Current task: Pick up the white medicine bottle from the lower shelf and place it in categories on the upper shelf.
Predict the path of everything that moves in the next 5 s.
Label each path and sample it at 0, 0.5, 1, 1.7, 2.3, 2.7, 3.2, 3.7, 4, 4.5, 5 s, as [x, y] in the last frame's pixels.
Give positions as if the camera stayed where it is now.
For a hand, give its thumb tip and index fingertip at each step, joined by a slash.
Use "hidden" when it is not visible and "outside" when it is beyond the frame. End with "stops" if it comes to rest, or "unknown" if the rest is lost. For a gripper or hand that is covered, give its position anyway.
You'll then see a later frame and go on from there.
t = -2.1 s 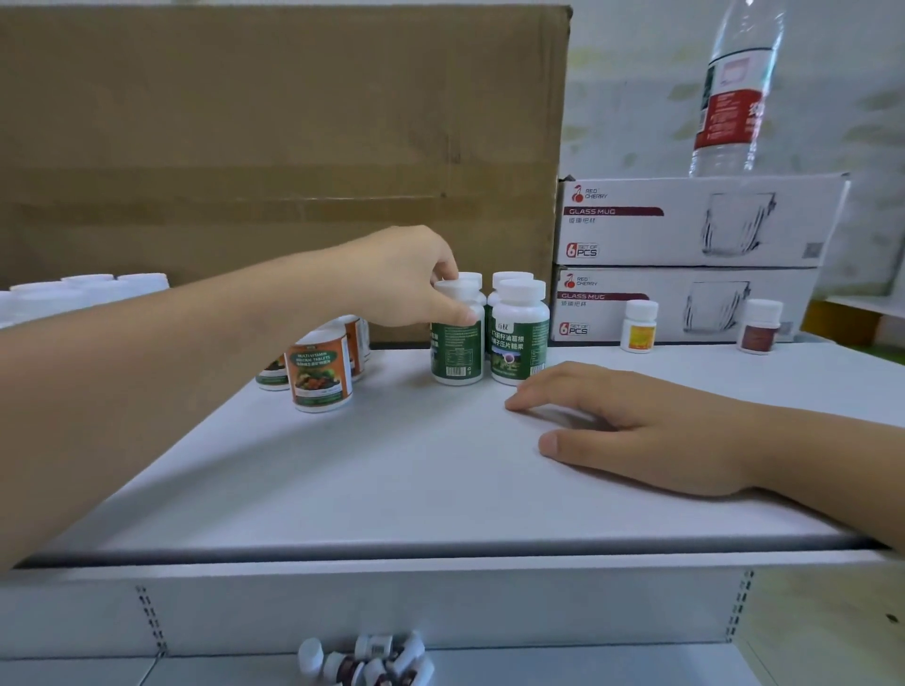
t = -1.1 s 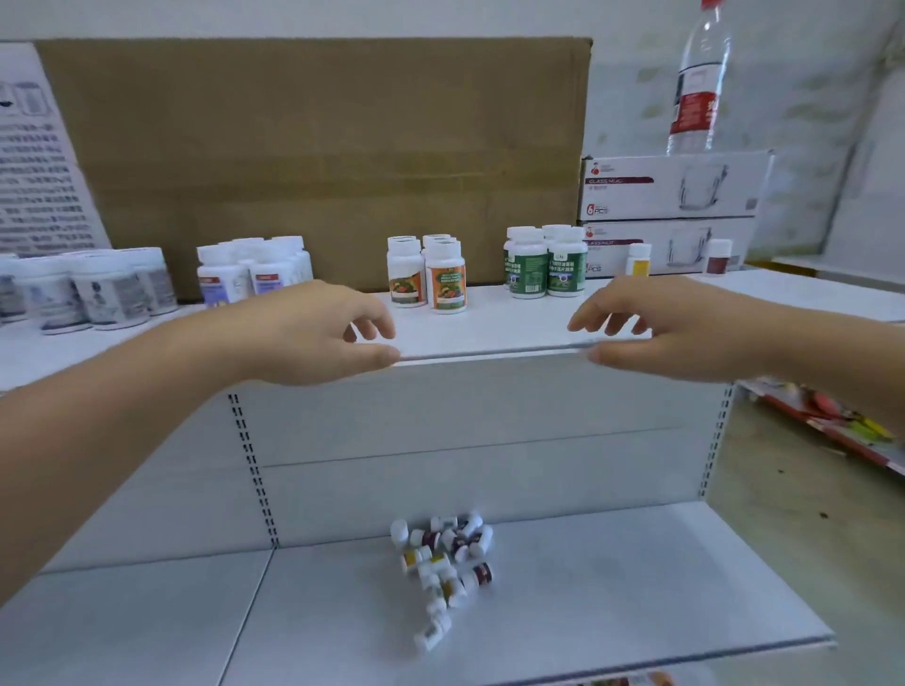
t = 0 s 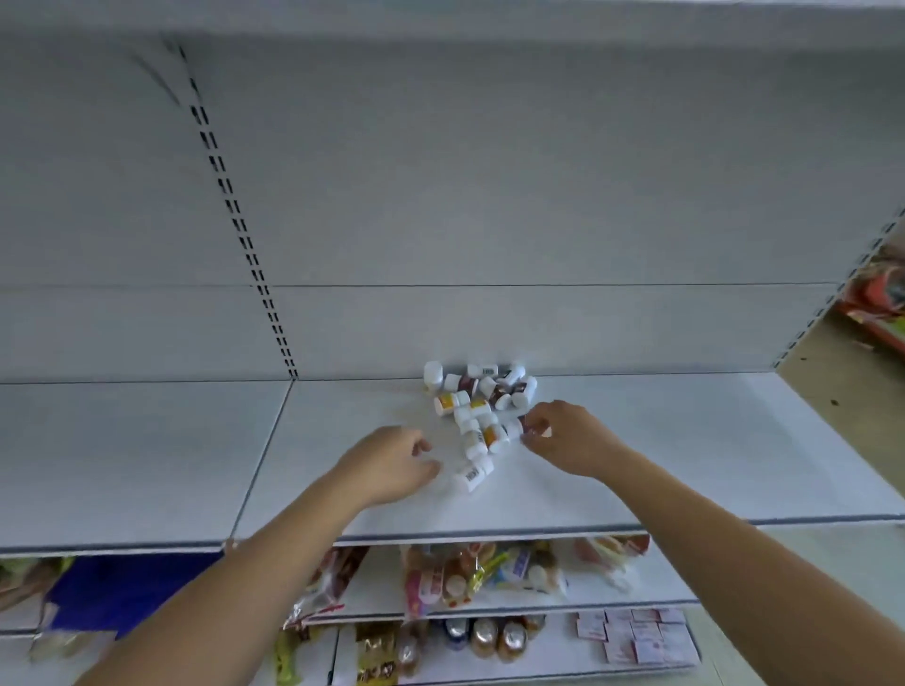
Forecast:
small white bottle with yellow label: [475, 474] [456, 448] [480, 298] outside outside outside outside outside stops
small white bottle with yellow label: [492, 433] [493, 410] [625, 288] outside outside outside outside outside stops
left hand: [444, 461]/[429, 447] [461, 434]/[463, 445] [505, 286]/[526, 252] outside outside outside outside outside/[879, 11] outside [715, 198]/[640, 197] [412, 417]/[403, 398]
right hand: [524, 434]/[529, 430] [489, 399]/[495, 419] [618, 247]/[565, 247] outside outside outside outside outside outside outside/[893, 197] [563, 408]/[558, 386]

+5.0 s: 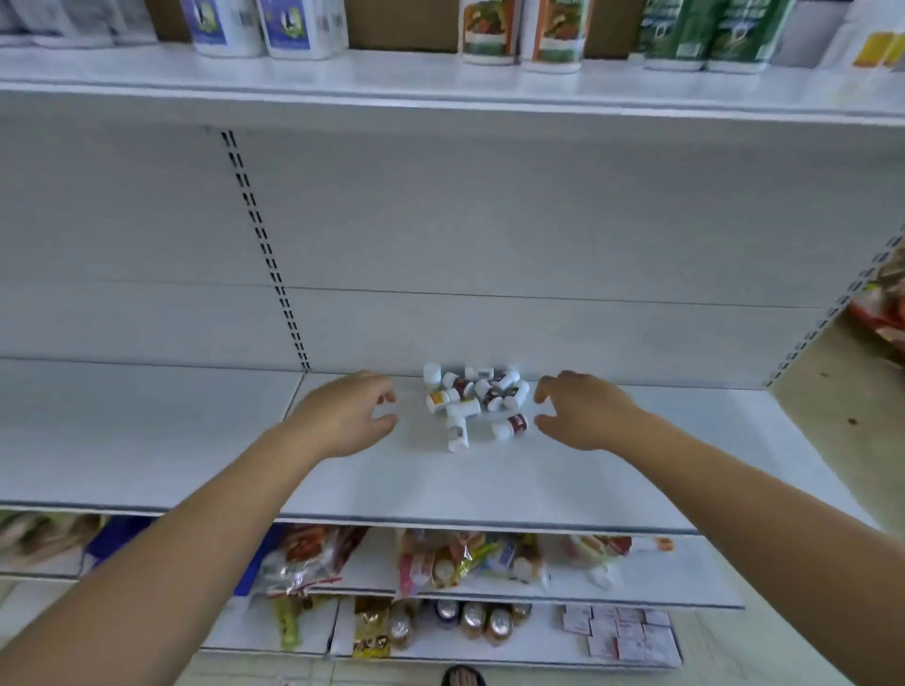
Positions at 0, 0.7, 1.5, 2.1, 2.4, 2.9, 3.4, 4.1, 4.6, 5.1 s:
small white bottle with yellow label: [443, 399] [438, 396] [564, 169] outside [895, 40] [876, 53] [873, 51] [877, 40] [881, 31] [881, 31]
small white bottle with yellow label: [464, 409] [464, 396] [872, 134] outside outside outside outside stops
left hand: [398, 416]/[394, 398] [436, 398]/[432, 383] [638, 123]/[642, 124] outside outside outside/[901, 37] outside/[864, 44] [717, 110]/[669, 89] [350, 371]/[346, 338] [416, 394]/[407, 367]
right hand: [535, 416]/[535, 395] [471, 405]/[463, 382] [883, 88]/[806, 101] outside outside outside outside outside [581, 407]/[575, 366] [450, 427]/[461, 400]

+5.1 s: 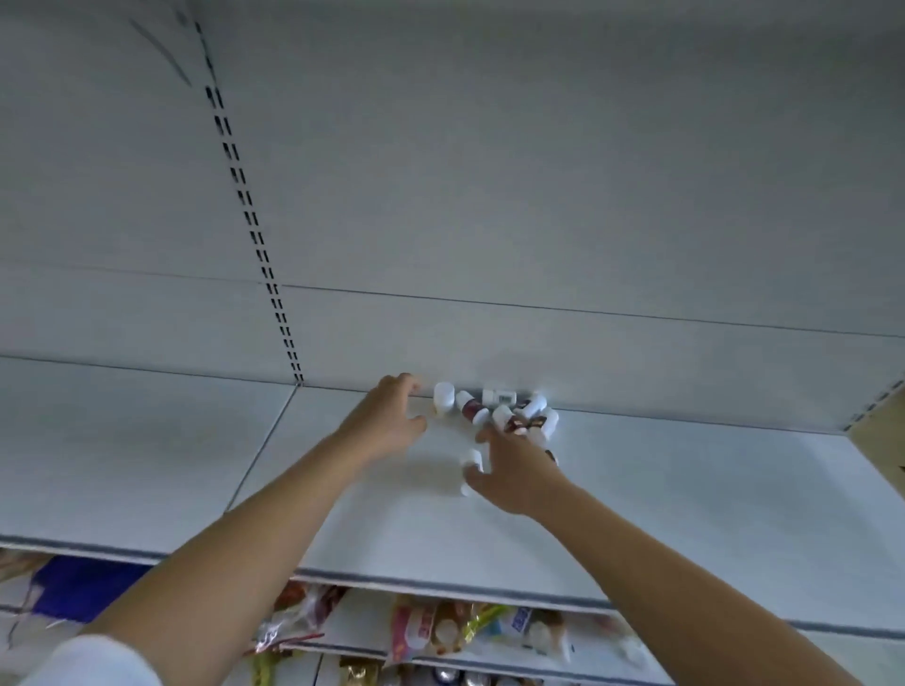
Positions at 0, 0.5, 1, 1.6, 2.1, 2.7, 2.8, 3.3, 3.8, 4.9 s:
small white bottle with yellow label: [444, 397] [446, 386] [659, 281] hidden outside outside outside outside outside outside
small white bottle with yellow label: [471, 471] [501, 415] outside hidden outside outside outside outside outside outside
left hand: [426, 419]/[417, 386] [457, 385]/[441, 388] [730, 224]/[735, 258] unknown
right hand: [466, 463]/[480, 429] [499, 403]/[476, 401] outside/[881, 222] unknown

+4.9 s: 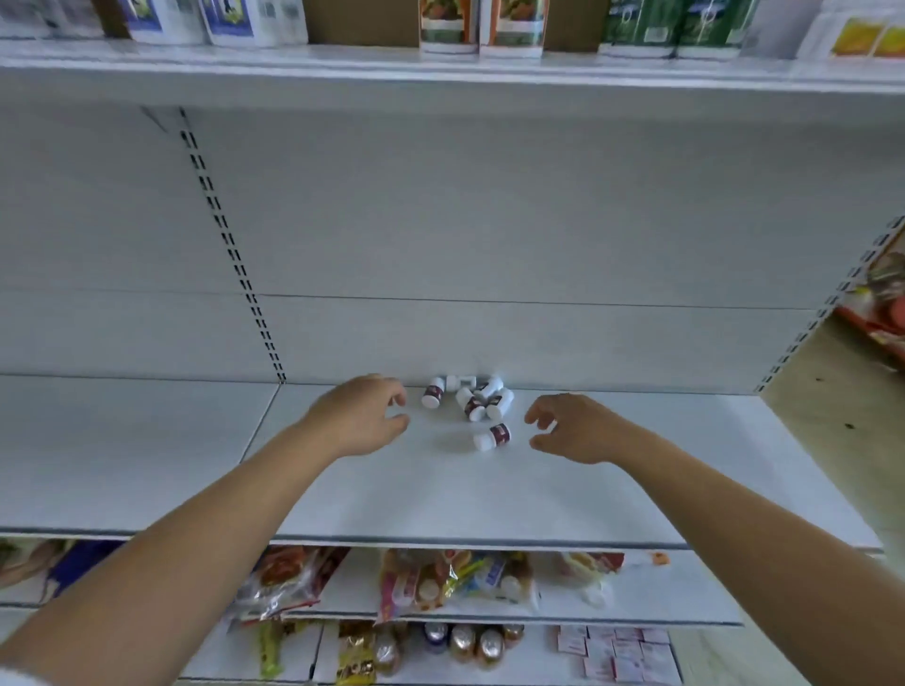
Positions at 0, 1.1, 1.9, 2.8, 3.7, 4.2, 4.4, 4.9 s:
small white bottle with maroon label: [434, 392] [517, 339] outside outside outside outside stops
small white bottle with maroon label: [492, 437] [627, 338] outside outside outside stops
left hand: [407, 418]/[402, 403] [532, 344]/[533, 315] outside outside outside outside outside [371, 367]/[362, 342]
right hand: [532, 442]/[527, 423] [628, 312]/[601, 314] outside outside outside outside outside [662, 395]/[649, 371]

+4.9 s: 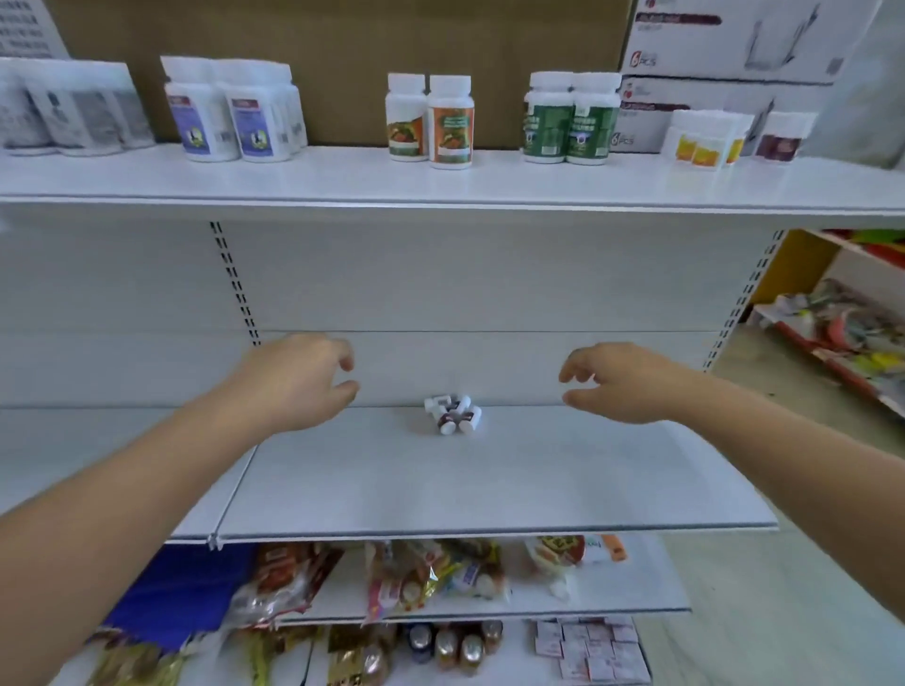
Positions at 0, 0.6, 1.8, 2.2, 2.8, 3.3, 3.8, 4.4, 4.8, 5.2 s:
small white bottle with maroon label: [448, 421] [445, 427] [815, 146] [824, 138] [804, 145] stops
small white bottle with maroon label: [470, 419] [469, 425] outside [877, 135] [823, 137] stops
left hand: [355, 382]/[348, 365] [446, 408]/[434, 422] [884, 134]/[873, 122] [852, 131]/[838, 139] [810, 160]/[815, 136] [818, 155]/[793, 136] [779, 184]/[747, 184] [418, 405]/[408, 391] [403, 423]/[400, 406] [435, 416]/[433, 409]
right hand: [563, 395]/[559, 380] [464, 410]/[479, 406] outside [867, 134]/[855, 127] [804, 157]/[819, 127] [815, 160]/[828, 138] [882, 184]/[862, 173] [590, 424]/[588, 410] [487, 427]/[488, 413] [453, 409]/[458, 396]

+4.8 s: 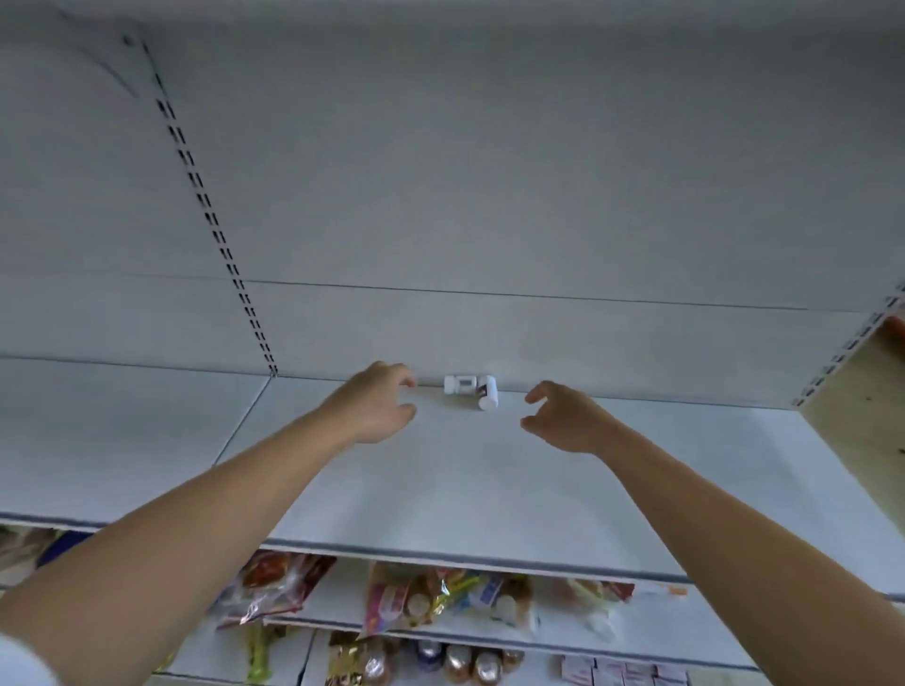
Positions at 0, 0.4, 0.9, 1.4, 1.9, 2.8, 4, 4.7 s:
small white bottle with yellow label: [461, 385] [464, 388] [485, 359] hidden outside outside outside outside
small white bottle with maroon label: [486, 392] [486, 386] [554, 357] hidden outside outside outside outside
left hand: [412, 408]/[411, 385] [460, 399]/[457, 389] [479, 343]/[492, 352] unknown
right hand: [524, 422]/[528, 403] [482, 391]/[490, 376] [549, 336]/[532, 328] unknown

